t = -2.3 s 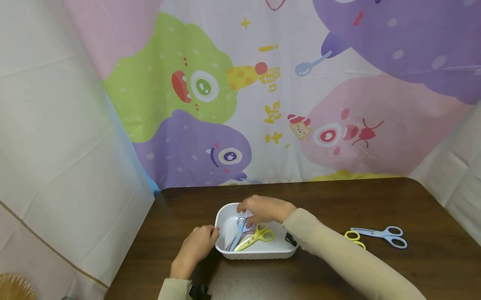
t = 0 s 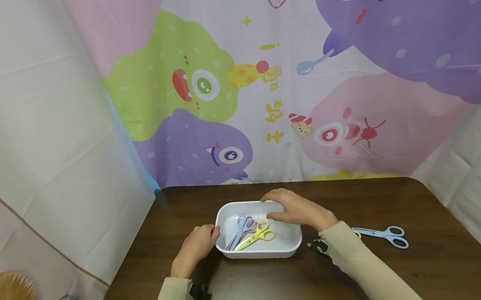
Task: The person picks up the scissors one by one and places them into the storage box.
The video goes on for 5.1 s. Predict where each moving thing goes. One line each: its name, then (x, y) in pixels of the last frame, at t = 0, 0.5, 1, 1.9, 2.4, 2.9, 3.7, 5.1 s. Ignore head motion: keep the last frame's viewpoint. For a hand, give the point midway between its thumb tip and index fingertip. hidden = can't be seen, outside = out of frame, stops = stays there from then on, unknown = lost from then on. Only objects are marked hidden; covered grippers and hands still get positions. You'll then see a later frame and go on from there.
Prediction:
right hand: (261, 207) (264, 208) (268, 207) (274, 205) (280, 204) (289, 206) (310, 207) (334, 236)

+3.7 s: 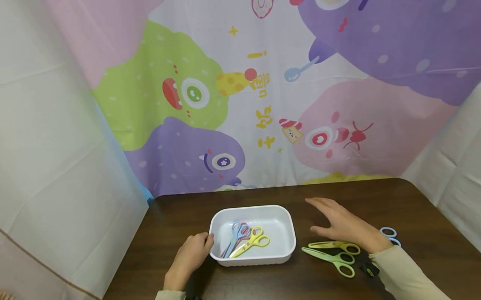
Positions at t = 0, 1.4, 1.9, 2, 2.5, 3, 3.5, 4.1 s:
light green scissors: (331, 258) (331, 258) (331, 258) (331, 252) (328, 245) (325, 243) (324, 236) (323, 234)
yellow scissors: (336, 245) (336, 245) (336, 245) (334, 238) (332, 235) (330, 233) (330, 227) (329, 227)
large light blue scissors: (387, 234) (387, 234) (387, 234) (378, 235) (375, 235) (377, 237) stops
right hand: (303, 210) (327, 239) (329, 245) (329, 246) (330, 247) (326, 243) (326, 237) (324, 234)

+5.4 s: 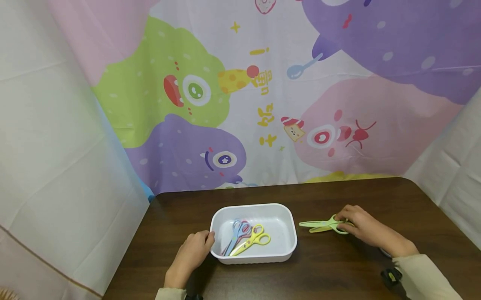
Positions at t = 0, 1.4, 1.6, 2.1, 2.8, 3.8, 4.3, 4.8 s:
light green scissors: (327, 223) (321, 211) (317, 209) (309, 205) (301, 207) (290, 203) (287, 204) (284, 205)
right hand: (328, 221) (322, 207) (319, 205) (312, 202) (305, 203) (296, 198) (292, 198) (289, 199)

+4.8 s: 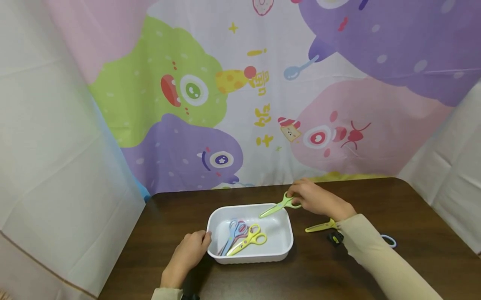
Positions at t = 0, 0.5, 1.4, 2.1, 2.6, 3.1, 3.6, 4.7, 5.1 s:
light green scissors: (280, 205) (274, 206) (264, 208) (256, 210) (251, 212) (246, 215) (239, 220) (232, 230) (232, 232)
right hand: (285, 198) (279, 198) (269, 199) (262, 199) (257, 201) (252, 204) (246, 209) (238, 219) (238, 221)

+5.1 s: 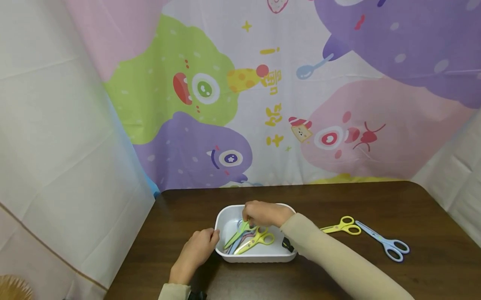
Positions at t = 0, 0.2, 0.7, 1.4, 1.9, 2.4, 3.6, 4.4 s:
right hand: (246, 220) (246, 220) (247, 219) (253, 215) (261, 212) (273, 205) (302, 206) (321, 213)

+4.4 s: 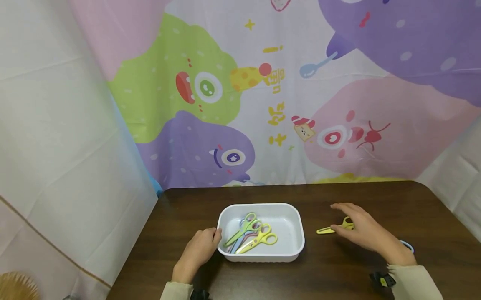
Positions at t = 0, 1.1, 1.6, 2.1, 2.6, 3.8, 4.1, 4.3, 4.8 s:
yellow scissors: (339, 227) (339, 227) (339, 227) (339, 227) (337, 226) (345, 221) stops
right hand: (324, 213) (342, 218) (343, 214) (342, 215) (342, 220) (345, 224) stops

